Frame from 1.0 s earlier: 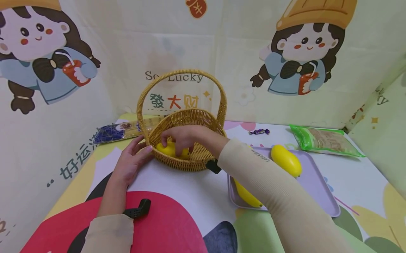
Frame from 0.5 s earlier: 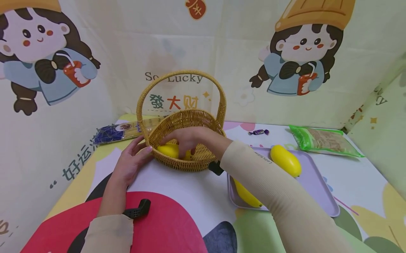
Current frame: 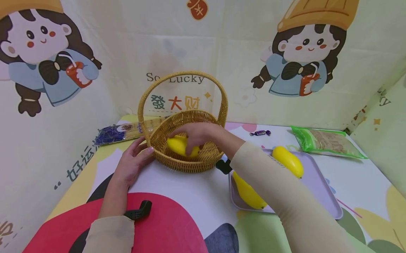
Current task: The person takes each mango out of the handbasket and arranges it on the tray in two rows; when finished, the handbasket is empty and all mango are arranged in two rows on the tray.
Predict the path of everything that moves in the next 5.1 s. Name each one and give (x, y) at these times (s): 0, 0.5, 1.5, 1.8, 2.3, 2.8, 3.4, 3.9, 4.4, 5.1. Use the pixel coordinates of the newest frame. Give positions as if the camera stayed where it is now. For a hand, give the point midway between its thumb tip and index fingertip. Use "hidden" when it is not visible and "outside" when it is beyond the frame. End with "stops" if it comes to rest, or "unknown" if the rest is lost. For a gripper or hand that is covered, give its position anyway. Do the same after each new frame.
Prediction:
yellow mango: (183, 146) (192, 142) (215, 136) (228, 139) (247, 141) (275, 146) (295, 163) (302, 177) (298, 190) (297, 192)
right hand: (176, 147) (187, 141) (211, 136) (225, 138) (245, 139) (274, 146) (295, 163) (300, 180) (295, 194) (294, 197)

